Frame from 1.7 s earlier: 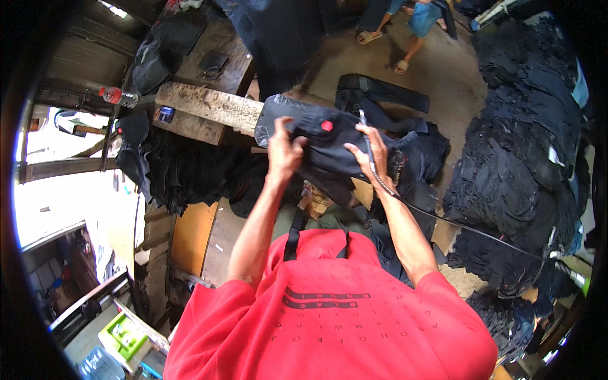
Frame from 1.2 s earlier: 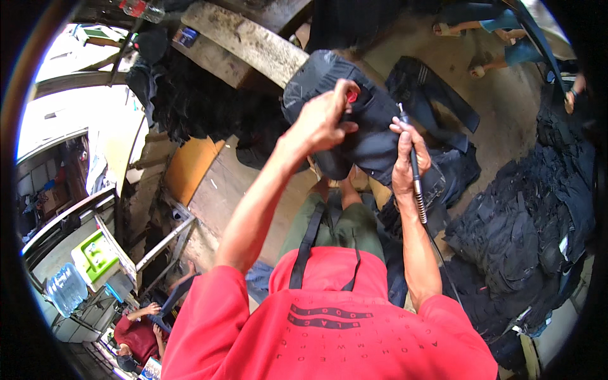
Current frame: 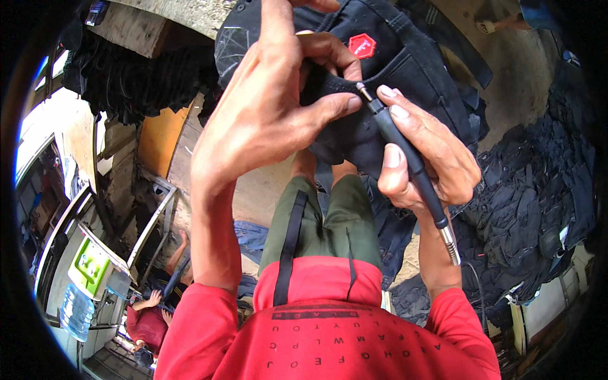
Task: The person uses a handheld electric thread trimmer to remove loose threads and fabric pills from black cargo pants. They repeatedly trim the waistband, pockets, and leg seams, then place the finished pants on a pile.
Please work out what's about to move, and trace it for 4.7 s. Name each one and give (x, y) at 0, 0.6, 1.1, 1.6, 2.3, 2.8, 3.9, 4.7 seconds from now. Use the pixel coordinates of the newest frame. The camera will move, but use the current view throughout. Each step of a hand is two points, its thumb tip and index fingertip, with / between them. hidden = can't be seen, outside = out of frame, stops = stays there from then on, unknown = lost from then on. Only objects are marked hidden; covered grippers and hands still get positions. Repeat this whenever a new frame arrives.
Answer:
black pants with red patch: (389, 85) (388, 84) (387, 89) (388, 98) (388, 96) (384, 98) (386, 100) (353, 95)
handheld electric thread trimmer: (409, 161) (412, 161) (416, 160) (419, 160) (431, 154) (433, 151) (439, 145) (448, 133)
left hand: (356, 99)/(327, 19) (360, 100)/(316, 16) (352, 105)/(323, 19) (353, 100)/(316, 10) (341, 98)/(321, 19) (347, 105)/(329, 27) (354, 105)/(346, 31) (306, 39)/(288, 26)
right hand: (400, 138)/(398, 99) (404, 144)/(405, 103) (407, 143)/(411, 104) (411, 139)/(415, 103) (416, 132)/(425, 96) (420, 126)/(430, 97) (429, 119)/(436, 90) (431, 98)/(460, 90)

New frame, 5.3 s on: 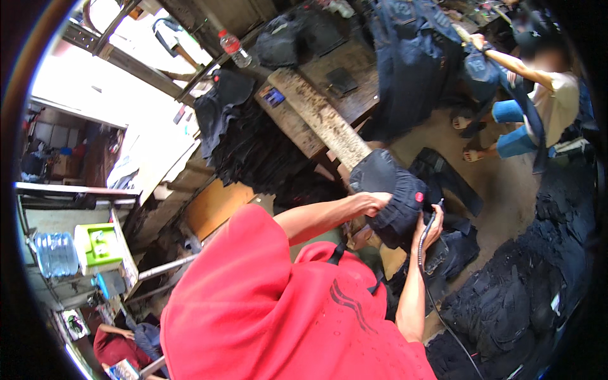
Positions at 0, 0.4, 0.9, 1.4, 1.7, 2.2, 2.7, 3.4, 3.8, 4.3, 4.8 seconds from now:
black pants with red patch: (399, 209) (406, 219) (400, 219) (370, 184) (369, 177) (368, 176) (371, 179) (375, 193) (377, 170) stops
handheld electric thread trimmer: (429, 226) (433, 233) (429, 231) (410, 186) (412, 189) (414, 188) (420, 180) (428, 222) (442, 215) (439, 188) (425, 196)
left hand: (401, 210)/(405, 214) (402, 207)/(402, 205) (404, 214)/(414, 209) (382, 146)/(380, 146) (378, 145)/(377, 144) (364, 136)/(357, 120) (380, 157)/(373, 138) (384, 176)/(382, 163) (450, 203)/(455, 207) (442, 188)/(447, 187) (426, 193)/(430, 188)
right hand: (423, 209)/(436, 205) (425, 214)/(435, 207) (421, 219)/(431, 205) (395, 171)/(408, 163) (395, 168)/(407, 165) (397, 168)/(407, 167) (396, 161)/(405, 161) (423, 196)/(425, 190) (439, 215)/(447, 207) unknown

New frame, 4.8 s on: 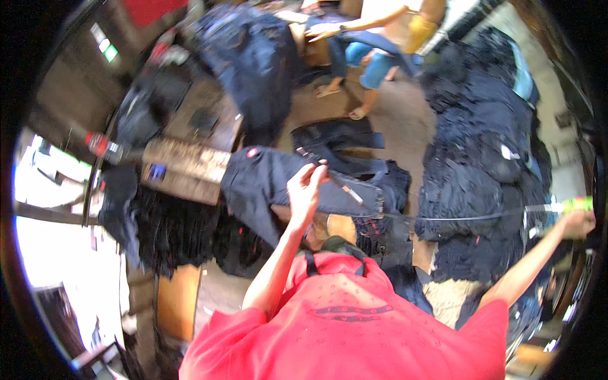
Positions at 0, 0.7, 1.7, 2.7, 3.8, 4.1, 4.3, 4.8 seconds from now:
handheld electric thread trimmer: (325, 171) (330, 170) (332, 167) (371, 163) hidden hidden hidden hidden
left hand: (322, 168)/(323, 162) (296, 250)/(282, 244) (267, 324)/(260, 322) (237, 289)/(221, 287) (230, 254)/(215, 256) (229, 251)/(215, 253) stops
right hand: (587, 179)/(596, 186) (332, 181)/(330, 171) (333, 184)/(335, 167) (280, 266)/(297, 258) (278, 245)/(286, 234) (257, 250)/(277, 236) (262, 250)/(272, 236) (291, 240)/(302, 233)

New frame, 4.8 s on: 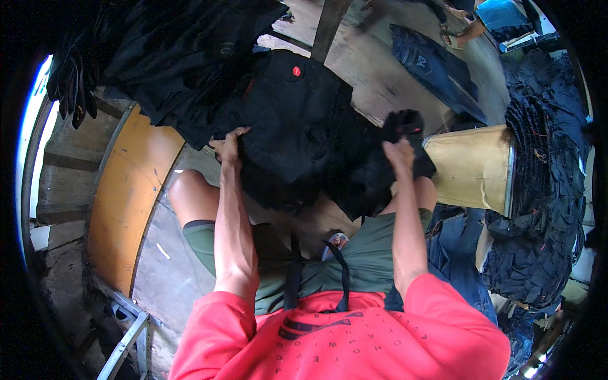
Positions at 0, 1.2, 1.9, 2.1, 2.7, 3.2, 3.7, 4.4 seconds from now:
stack of folded black pants: (309, 138) (310, 142) (308, 139) (313, 135) (347, 140) (324, 100) (281, 120) (280, 120)
left hand: (242, 129)/(215, 137) (256, 133)/(222, 130) (262, 125)/(274, 111) (267, 112)/(267, 104) (336, 119)/(334, 96) (406, 133)/(418, 84) (327, 152)/(315, 125) (300, 142)/(283, 113)
right hand: (384, 143)/(400, 141) (428, 136)/(433, 124) (360, 111)/(343, 113) (353, 116)/(337, 120) (381, 143)/(371, 139) (369, 159)/(360, 155) (357, 154)/(352, 154) (339, 116)/(371, 109)

